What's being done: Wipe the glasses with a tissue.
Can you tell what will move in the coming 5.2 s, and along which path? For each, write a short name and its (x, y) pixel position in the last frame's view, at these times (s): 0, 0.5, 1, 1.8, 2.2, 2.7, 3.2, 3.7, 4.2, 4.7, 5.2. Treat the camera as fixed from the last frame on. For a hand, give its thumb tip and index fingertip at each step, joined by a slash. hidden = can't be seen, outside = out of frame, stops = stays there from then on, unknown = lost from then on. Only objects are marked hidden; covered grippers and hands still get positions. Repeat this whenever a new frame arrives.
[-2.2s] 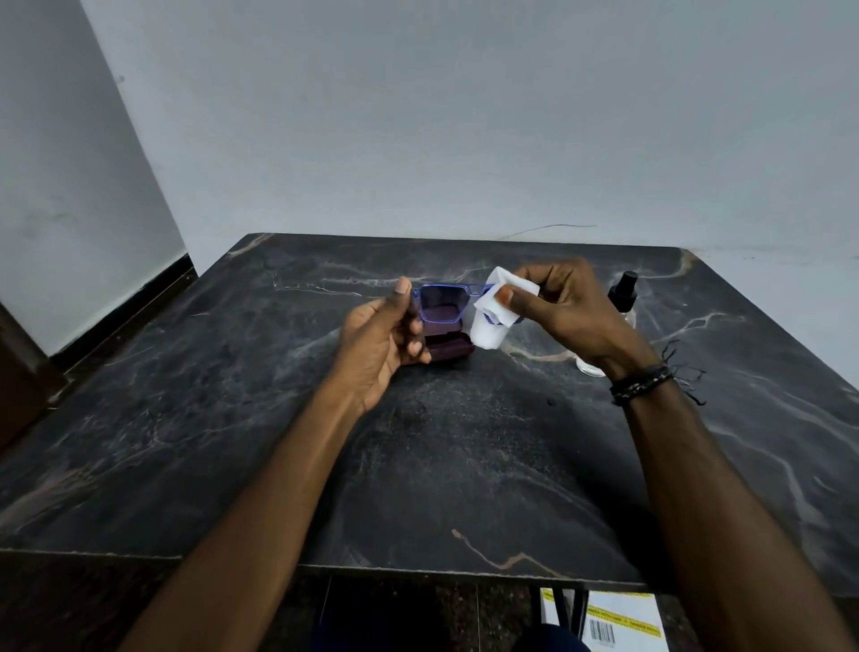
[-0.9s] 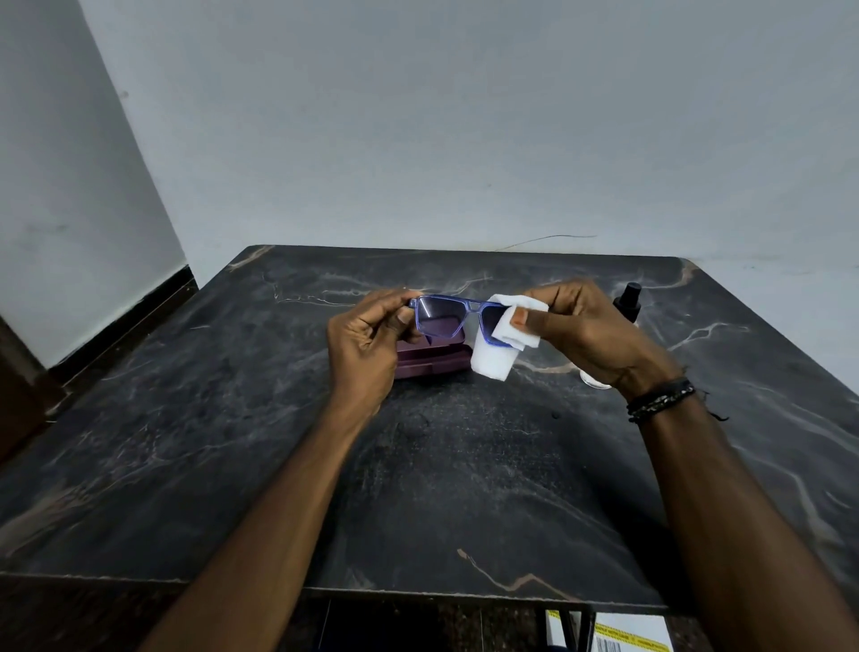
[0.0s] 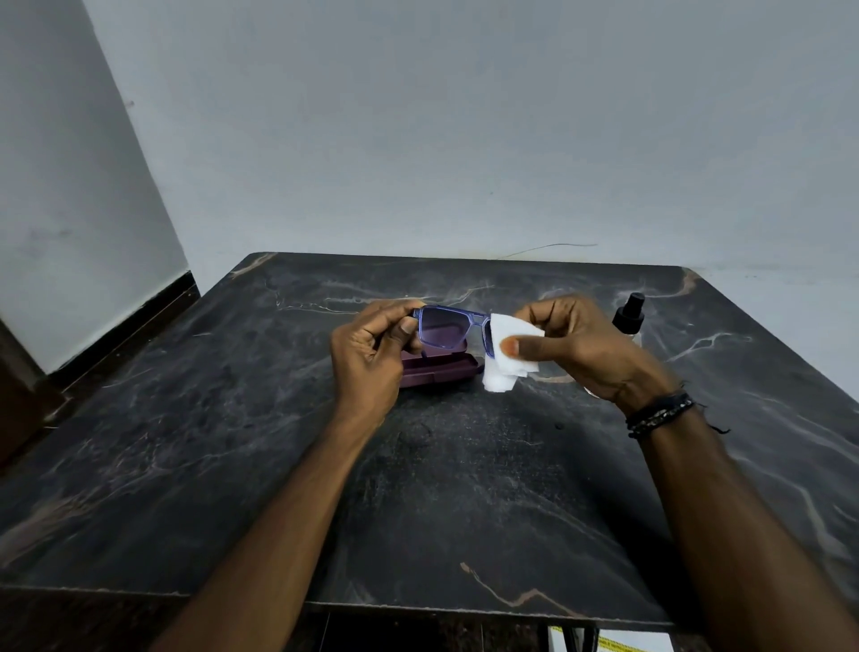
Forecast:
blue-framed sunglasses: (476, 324) (473, 317) (438, 265) (468, 284) (480, 298) (488, 306) stops
white tissue: (510, 350) (520, 290) (521, 289) (500, 305) (503, 308) (512, 303) (508, 303) (509, 303) (507, 304) (514, 302) (507, 307)
left hand: (408, 320)/(413, 293) (408, 319)/(414, 295) (398, 311)/(399, 296) (418, 321)/(422, 299) (430, 332)/(435, 307) (438, 337)/(445, 311) (442, 339)/(451, 312) (448, 337)/(453, 312) (437, 332)/(444, 311) (432, 333)/(438, 316) (429, 331)/(436, 310)
right hand: (507, 348)/(501, 346) (529, 289)/(513, 306) (537, 286)/(534, 279) (523, 287)/(498, 289) (522, 283)/(492, 284) (506, 294)/(497, 303) (504, 299)/(493, 300) (507, 297)/(492, 296) (507, 293)/(494, 297) (511, 292)/(499, 295) (499, 313)/(494, 295)

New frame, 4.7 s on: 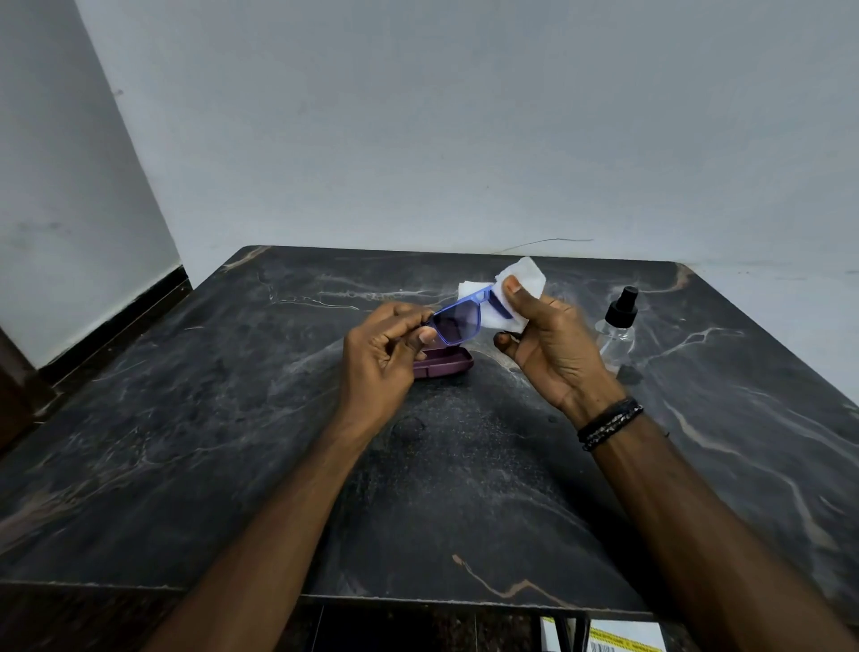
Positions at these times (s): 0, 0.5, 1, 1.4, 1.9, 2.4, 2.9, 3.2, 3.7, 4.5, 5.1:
white tissue: (507, 296) (501, 300) (501, 302) (501, 306) (503, 307) (506, 305) (511, 318) (510, 318) (502, 300) (506, 288) (505, 298)
left hand: (426, 326)/(432, 310) (423, 324)/(430, 303) (426, 326)/(432, 306) (425, 326)/(431, 307) (420, 321)/(427, 298) (419, 323)/(426, 299) (412, 321)/(417, 299) (410, 317)/(416, 298) (422, 324)/(427, 300) (434, 336)/(447, 316) (432, 335)/(443, 316)
right hand: (505, 286)/(493, 289) (493, 306)/(488, 289) (491, 308)/(482, 299) (490, 307)/(485, 298) (494, 300)/(488, 299) (492, 303)/(486, 299) (543, 261)/(490, 288) (532, 291)/(496, 289) (510, 285)/(490, 291) (518, 290)/(522, 279) (510, 299)/(526, 284)

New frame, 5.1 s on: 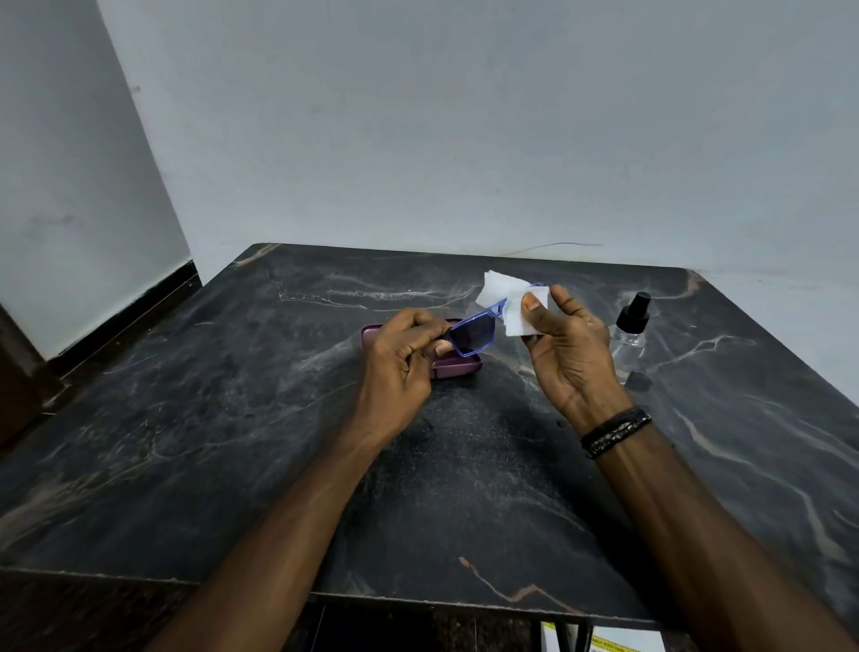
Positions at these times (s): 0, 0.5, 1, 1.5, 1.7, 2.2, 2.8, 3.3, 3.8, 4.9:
blue-framed sunglasses: (494, 315) (487, 311) (483, 306) (481, 306) (478, 311) (483, 311) (472, 294) (469, 287) (485, 299) (492, 297)
white tissue: (515, 301) (507, 309) (505, 306) (505, 310) (509, 308) (507, 314) (512, 302) (483, 318) (476, 328) (477, 327)
left hand: (442, 336)/(453, 317) (432, 331)/(444, 315) (430, 327)/(441, 312) (426, 323)/(437, 304) (425, 332)/(440, 307) (418, 335)/(439, 311) (425, 322)/(438, 312) (429, 325)/(432, 311) (429, 334)/(436, 316) (420, 347)/(443, 329)
right hand: (521, 302)/(537, 287) (508, 317)/(524, 292) (511, 304)/(503, 303) (502, 314)/(491, 306) (502, 306)/(487, 308) (498, 315)/(488, 309) (512, 296)/(496, 298) (482, 315)/(465, 320) (471, 326)/(454, 325) (467, 316)/(445, 317)

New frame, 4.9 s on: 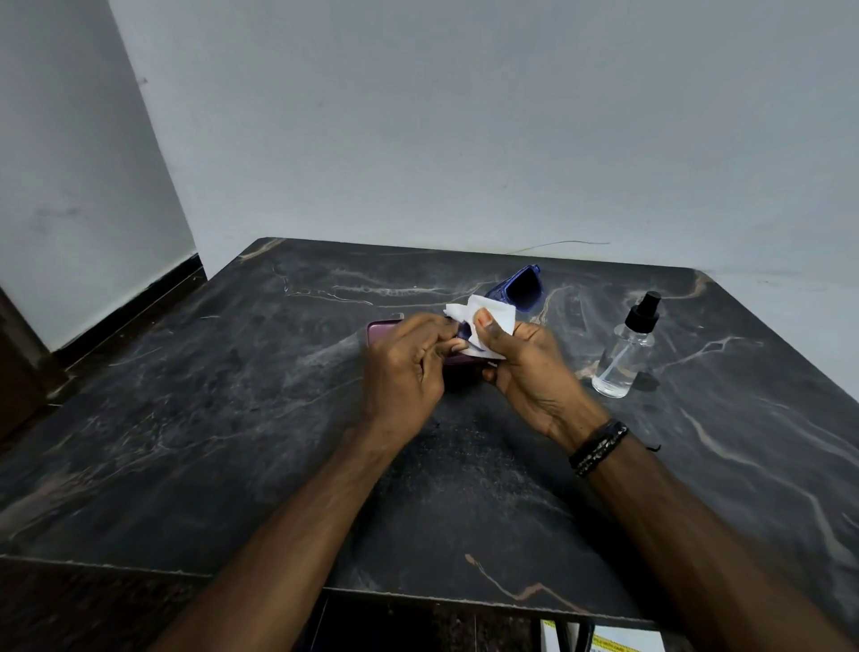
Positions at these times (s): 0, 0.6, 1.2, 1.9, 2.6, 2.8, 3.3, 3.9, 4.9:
left hand: (428, 343)/(451, 325) (426, 343)/(449, 330) (430, 340)/(446, 335) (432, 331)/(438, 337) (431, 336)/(441, 337) (430, 342)/(444, 337) (423, 345)/(448, 335) (427, 345)/(450, 334) (416, 344)/(443, 329)
right hand: (476, 313)/(453, 313) (468, 319)/(453, 318) (489, 311)/(469, 313) (482, 319)/(464, 308) (468, 333)/(459, 316) (478, 323)/(458, 316) (464, 345)/(448, 338) (462, 338)/(450, 331) (479, 321)/(458, 319)

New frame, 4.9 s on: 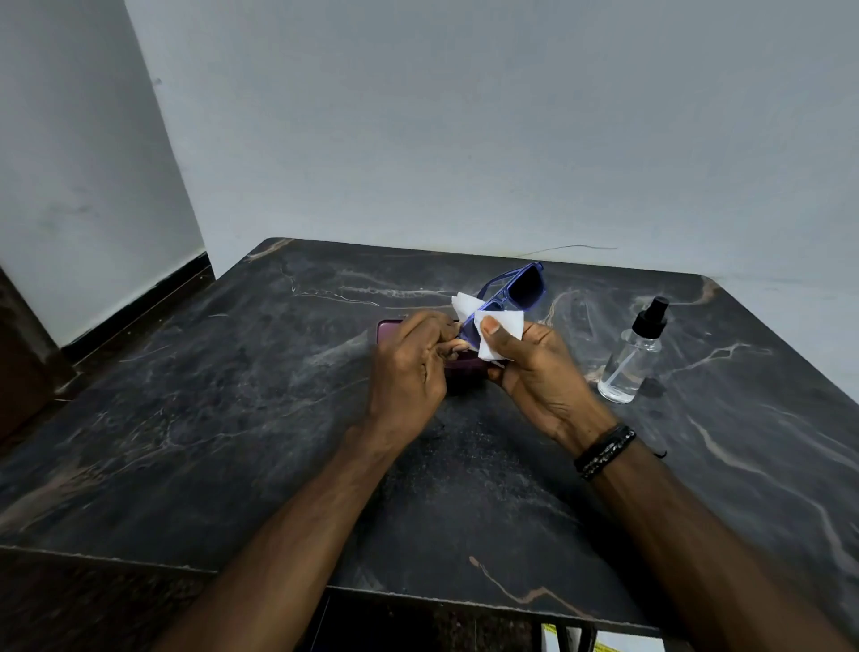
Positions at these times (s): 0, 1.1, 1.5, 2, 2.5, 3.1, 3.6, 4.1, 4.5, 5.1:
left hand: (423, 346)/(450, 331) (424, 341)/(445, 333) (438, 341)/(450, 337) stops

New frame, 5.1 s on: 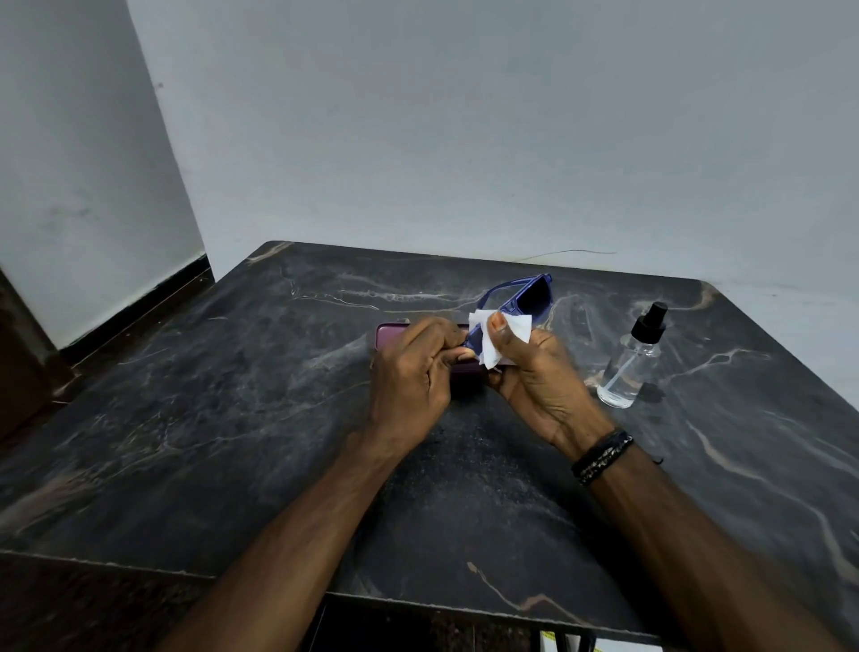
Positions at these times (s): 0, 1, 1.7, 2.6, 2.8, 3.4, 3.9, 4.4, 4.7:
blue-framed sunglasses: (510, 308) (506, 311) (502, 310) (504, 311) (493, 303) (488, 298) (499, 306) (506, 306) (507, 314)
white tissue: (499, 335) (491, 350) (494, 347) (493, 345) (488, 334) (489, 334) (490, 341) (492, 338) (486, 352)
right hand: (492, 322)/(468, 321) (472, 338)/(453, 341) (487, 313)/(456, 330) (484, 321)/(470, 342) (523, 295)/(468, 319) (502, 324)/(480, 331) (491, 321)/(469, 339) (496, 320)/(474, 341) (479, 345)/(462, 345)

